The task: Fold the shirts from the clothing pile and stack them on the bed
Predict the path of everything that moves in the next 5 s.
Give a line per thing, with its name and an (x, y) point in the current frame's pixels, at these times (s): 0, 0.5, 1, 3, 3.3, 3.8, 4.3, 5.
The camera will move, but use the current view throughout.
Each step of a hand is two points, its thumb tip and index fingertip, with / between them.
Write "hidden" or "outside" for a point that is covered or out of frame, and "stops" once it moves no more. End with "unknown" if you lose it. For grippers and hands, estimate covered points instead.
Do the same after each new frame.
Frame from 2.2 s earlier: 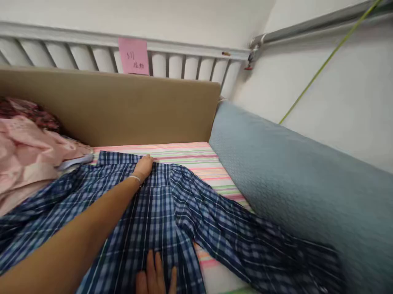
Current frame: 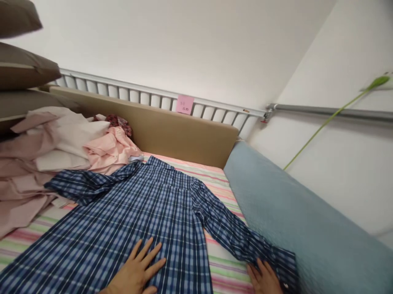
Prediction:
blue plaid shirt: (143, 229) (126, 248) (134, 245) (114, 239) (121, 219) (139, 213) (146, 216) (134, 225)

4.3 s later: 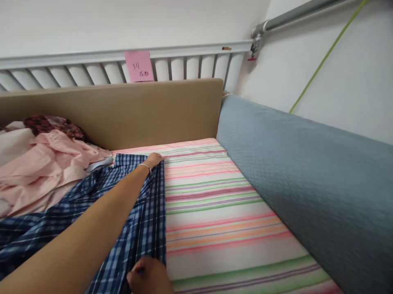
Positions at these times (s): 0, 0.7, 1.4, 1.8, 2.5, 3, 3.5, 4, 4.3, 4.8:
blue plaid shirt: (123, 245) (98, 278) outside outside (83, 287) outside (52, 292) (78, 260) (54, 274) outside
left hand: (165, 158)/(161, 160) (173, 193)/(171, 179) unknown
right hand: (134, 276)/(129, 276) (132, 277)/(128, 277) outside outside outside/(133, 271) outside/(130, 271) (139, 222)/(147, 213) (142, 169)/(146, 168) (118, 190)/(125, 197) unknown

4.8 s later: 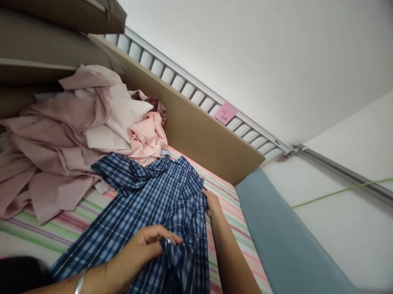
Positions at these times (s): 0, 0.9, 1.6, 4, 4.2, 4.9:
blue plaid shirt: (157, 216) (157, 222) (162, 224) (155, 222) (156, 220) (161, 222)
left hand: (170, 245)/(176, 244) outside outside unknown

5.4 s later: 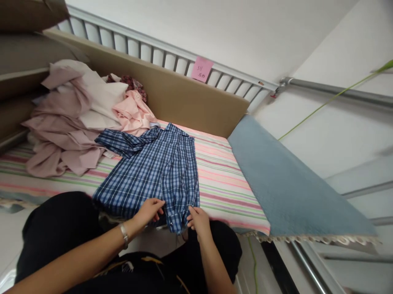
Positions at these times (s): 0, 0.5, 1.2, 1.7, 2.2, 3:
blue plaid shirt: (158, 170) (157, 170) (150, 168) (148, 165) (143, 169) (160, 173)
left hand: (164, 200)/(163, 208) (163, 203)/(168, 191) (109, 173)/(109, 171) (106, 196)/(111, 190) (102, 197)/(110, 191) (145, 212)/(149, 206)
right hand: (190, 207)/(188, 211) (178, 199)/(184, 188) (125, 164)/(125, 156) (104, 136)/(103, 136) (124, 100)/(122, 96) (170, 117)/(170, 114)

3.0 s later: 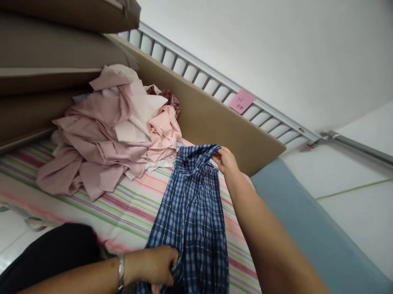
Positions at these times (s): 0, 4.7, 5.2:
blue plaid shirt: (192, 220) (194, 205) (192, 206)
right hand: (214, 149)/(216, 147) (229, 166)/(228, 169) (268, 155)/(268, 155)

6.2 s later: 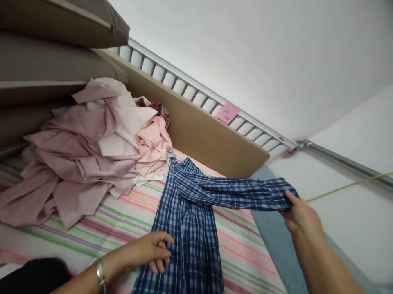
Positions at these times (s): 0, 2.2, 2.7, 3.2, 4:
blue plaid shirt: (185, 229) (180, 225) (191, 227) (188, 243) (187, 260)
left hand: (172, 256)/(174, 245) (181, 160)/(179, 160) (180, 187)/(182, 175) outside/(130, 286) outside

